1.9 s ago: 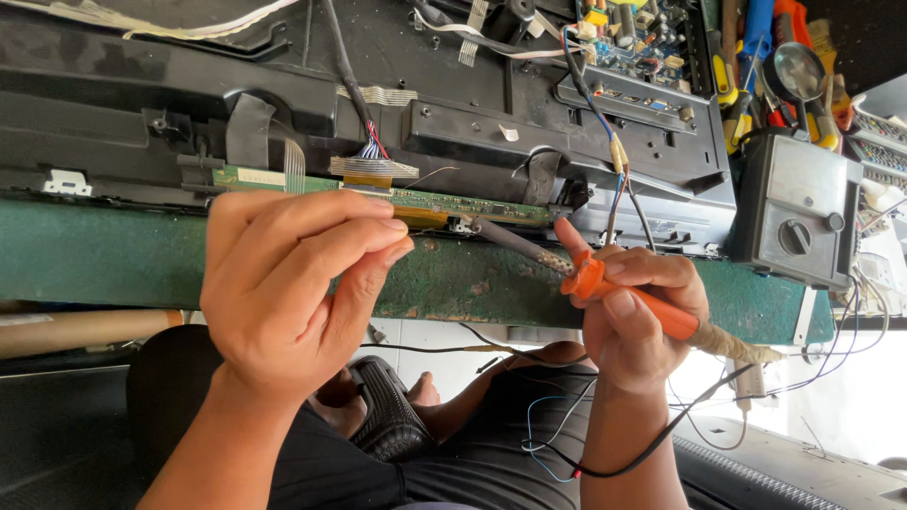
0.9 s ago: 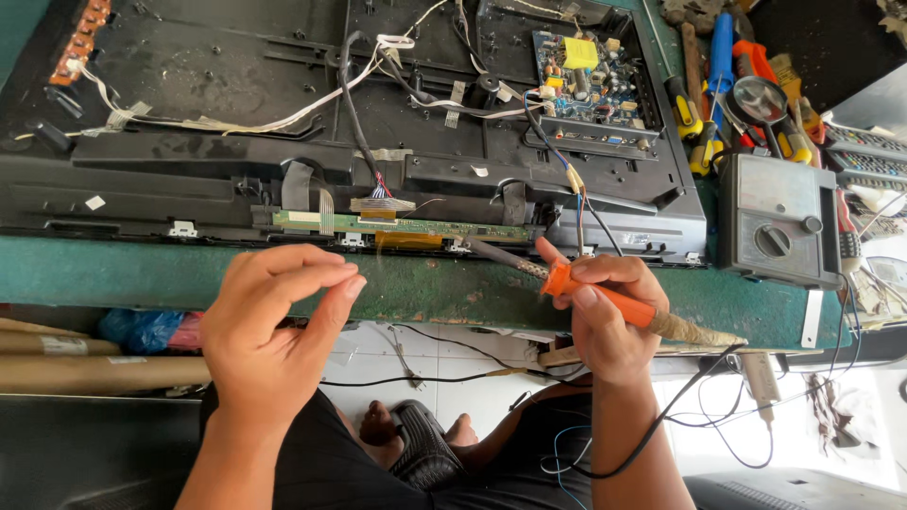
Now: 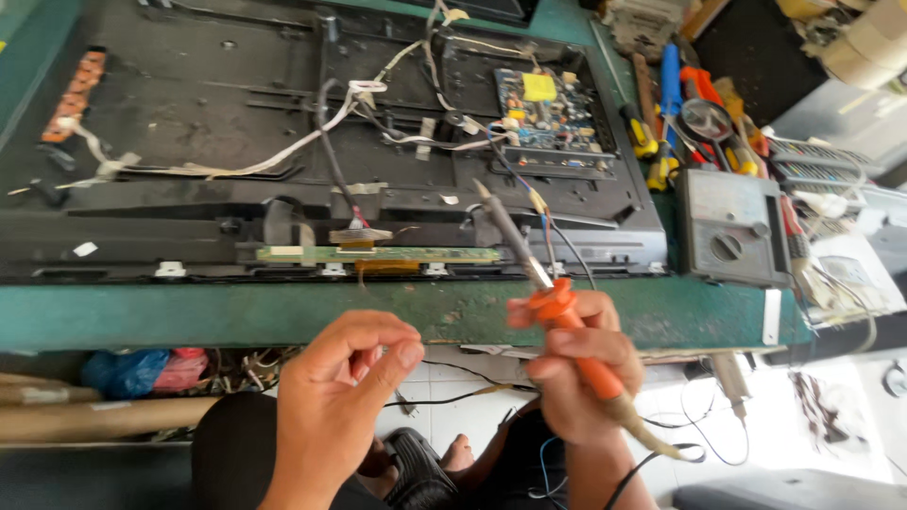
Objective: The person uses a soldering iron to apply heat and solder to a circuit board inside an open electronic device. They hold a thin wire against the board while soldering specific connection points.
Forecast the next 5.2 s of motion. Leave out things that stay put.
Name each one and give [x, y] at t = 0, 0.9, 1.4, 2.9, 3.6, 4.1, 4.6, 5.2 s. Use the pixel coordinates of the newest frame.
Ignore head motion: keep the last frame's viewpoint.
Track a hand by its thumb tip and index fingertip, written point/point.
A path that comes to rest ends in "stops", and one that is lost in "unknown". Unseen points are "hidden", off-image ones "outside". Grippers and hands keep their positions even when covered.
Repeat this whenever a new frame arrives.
orange-handled soldering iron: [554, 303] [629, 334] outside [582, 331] [549, 296] [544, 294] stops
left hand: [412, 349]/[415, 344] [458, 302]/[461, 302] [438, 313]/[429, 317] [342, 235]/[341, 241] [349, 254]/[351, 263] [383, 263]/[380, 277] [387, 267]/[381, 273] [368, 262]/[369, 259]
right hand: [535, 368]/[558, 347] [603, 369]/[621, 371] outside [624, 346]/[611, 336] [563, 308]/[580, 299] [567, 315]/[578, 303] [564, 323]/[572, 306] [564, 323]/[571, 306]

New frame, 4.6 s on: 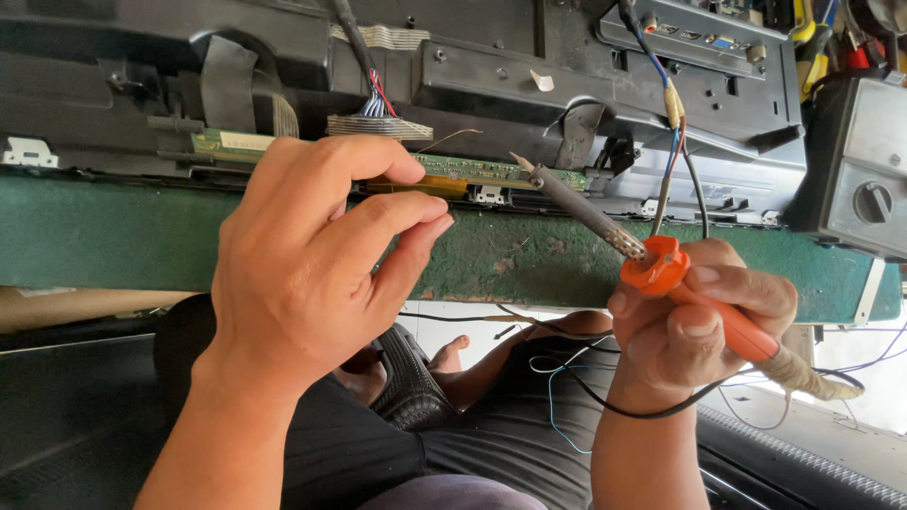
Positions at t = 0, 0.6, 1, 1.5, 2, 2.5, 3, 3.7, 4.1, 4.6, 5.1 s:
left hand: [433, 195]/[423, 207] [407, 190]/[409, 184] [377, 160]/[381, 161] [383, 166]/[377, 170] [393, 170]/[385, 178] [375, 159]/[358, 143] [335, 143]/[311, 122] [332, 157]/[313, 136] [337, 169]/[318, 146] stops

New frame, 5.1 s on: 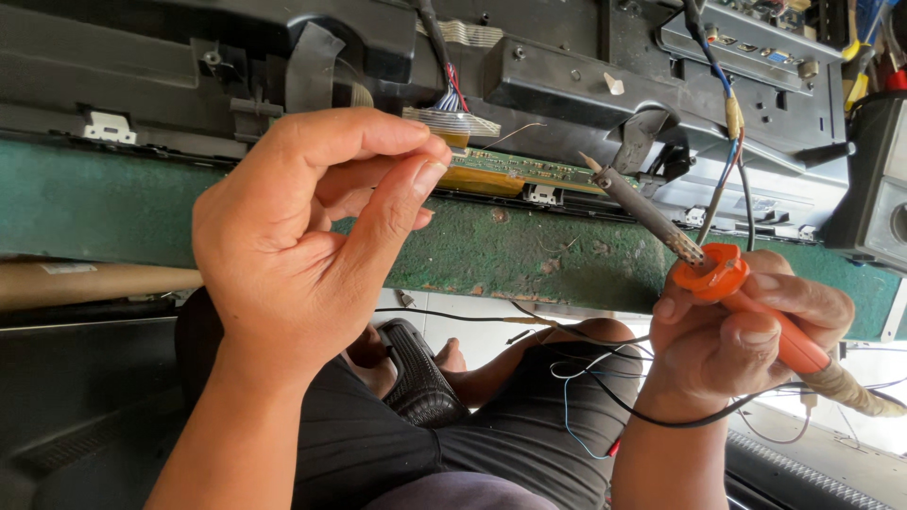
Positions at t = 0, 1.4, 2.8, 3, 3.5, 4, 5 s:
left hand: [425, 164]/[410, 140] [422, 156]/[417, 135] [434, 144]/[420, 138] [435, 149]/[408, 135] [461, 167]/[464, 164] [448, 162]/[420, 102] [462, 152]/[463, 148]

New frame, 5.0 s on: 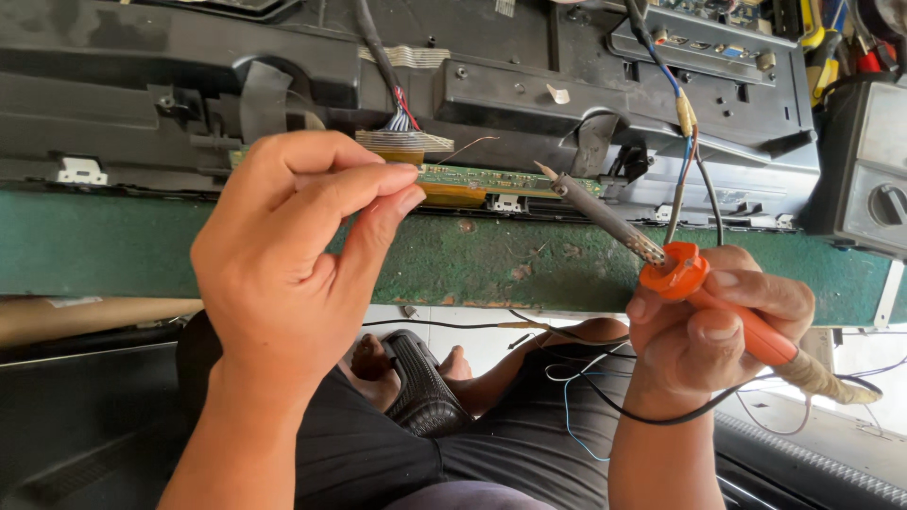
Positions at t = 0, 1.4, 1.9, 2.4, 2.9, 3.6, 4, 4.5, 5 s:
orange-handled soldering iron: [676, 272] [581, 222] [540, 199] [562, 191] [537, 203] [530, 198] [608, 172] [704, 229] [647, 256]
short thin wire strand: [424, 169] [478, 225] [477, 227] [483, 226] [476, 224] [478, 247] [476, 236] [477, 208] [465, 201]
left hand: [406, 176]/[404, 173] [448, 207]/[455, 206] [440, 213]/[465, 206] [456, 219]/[454, 218] [439, 207]/[463, 212] [464, 240]/[450, 238] [461, 225]/[446, 235] [448, 207]/[445, 226] [433, 203]/[436, 226]
right hand: [723, 319]/[725, 291] [493, 293]/[569, 282] [499, 252]/[520, 256] [513, 242]/[554, 252] [472, 273]/[527, 265] [498, 248]/[519, 257] [549, 227]/[607, 241] [741, 301]/[755, 253] [683, 279]/[700, 258]

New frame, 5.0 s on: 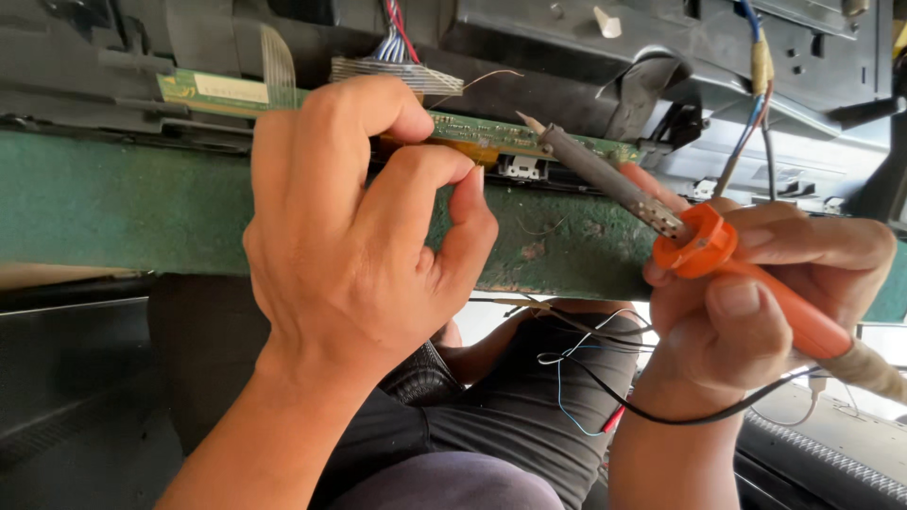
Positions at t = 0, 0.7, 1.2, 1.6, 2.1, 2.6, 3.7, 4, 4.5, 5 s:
short thin wire strand: [478, 160] [457, 171] [419, 169] [388, 137] [332, 115] [398, 154] [486, 158] [480, 153] [485, 150] [485, 147]
left hand: [435, 161]/[439, 191] [426, 178]/[422, 200] [390, 183]/[385, 196] [346, 135]/[343, 160] [285, 143]/[275, 126] [359, 170]/[366, 182] [438, 153]/[445, 180] [433, 155]/[438, 176] [433, 150]/[446, 171] [431, 144]/[449, 166]
right hand: [744, 276]/[765, 250] [751, 268]/[760, 245] [753, 271]/[759, 250] [753, 268]/[761, 249] [755, 271]/[766, 247] [750, 269]/[761, 247] [747, 270]/[754, 247] [740, 270]/[752, 248] [742, 266]/[754, 247] [729, 269]/[742, 253]

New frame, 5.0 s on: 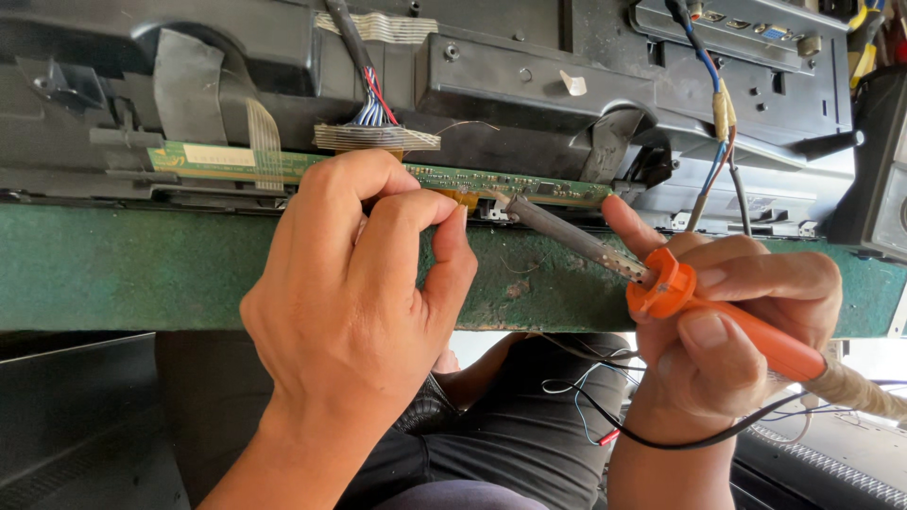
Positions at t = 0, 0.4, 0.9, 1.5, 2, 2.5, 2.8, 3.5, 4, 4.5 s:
orange-handled soldering iron: [663, 285] [655, 287] [649, 284] [645, 281] stops
right hand: [704, 309]/[715, 292] [696, 307]/[708, 293] [690, 303]/[699, 290] [683, 303]/[692, 289] stops

